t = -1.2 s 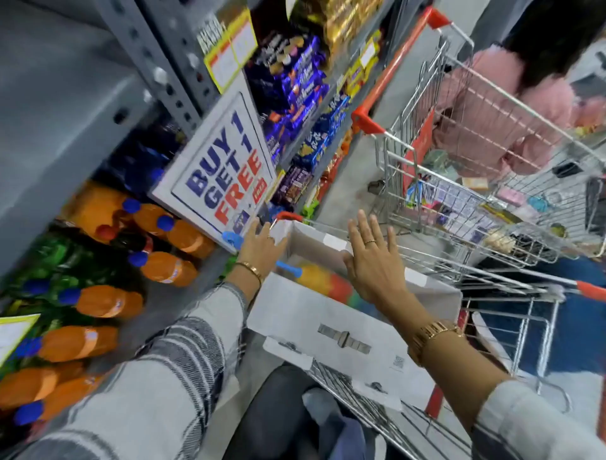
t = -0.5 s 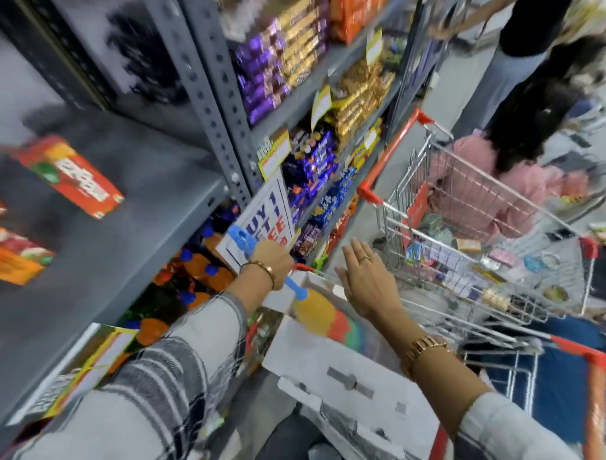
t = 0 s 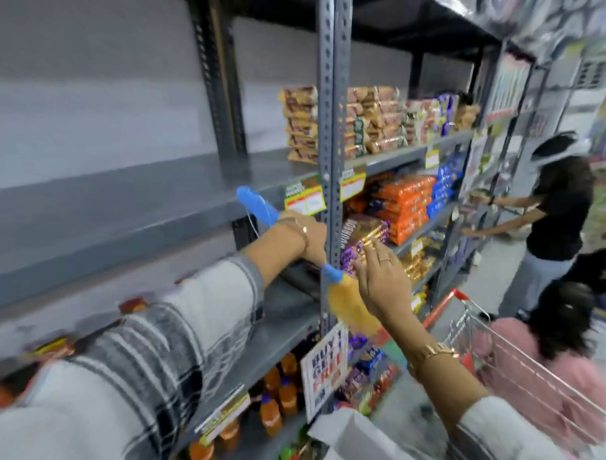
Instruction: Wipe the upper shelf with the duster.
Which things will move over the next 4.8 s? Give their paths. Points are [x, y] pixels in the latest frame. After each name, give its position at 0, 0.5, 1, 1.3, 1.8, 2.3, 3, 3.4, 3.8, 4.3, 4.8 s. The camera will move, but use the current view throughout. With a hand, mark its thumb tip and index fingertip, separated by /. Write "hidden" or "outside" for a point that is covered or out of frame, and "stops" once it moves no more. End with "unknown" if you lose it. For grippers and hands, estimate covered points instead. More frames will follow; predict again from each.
multicolored duster with blue handle: [347, 299] [196, 153] [100, 200] outside outside outside hidden hidden hidden hidden hidden
left hand: [325, 259]/[313, 248] [91, 145]/[95, 163] outside outside outside outside unknown
right hand: [355, 255]/[366, 257] [238, 143]/[257, 131] [144, 189]/[161, 172] [146, 198]/[163, 181] [61, 212]/[84, 192] outside outside unknown

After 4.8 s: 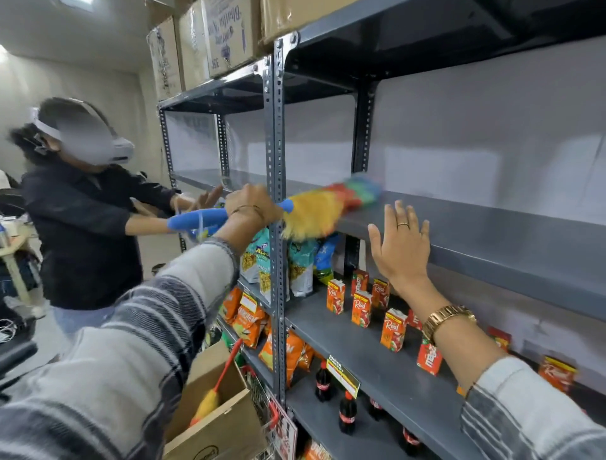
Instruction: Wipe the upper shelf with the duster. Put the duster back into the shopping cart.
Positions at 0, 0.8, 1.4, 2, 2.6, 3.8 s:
multicolored duster with blue handle: [305, 211] [432, 227] [573, 249] outside outside hidden
left hand: [279, 206]/[261, 203] [383, 222]/[377, 228] [488, 219]/[489, 221] outside outside unknown
right hand: [373, 227]/[391, 214] [457, 209]/[487, 198] outside outside outside unknown

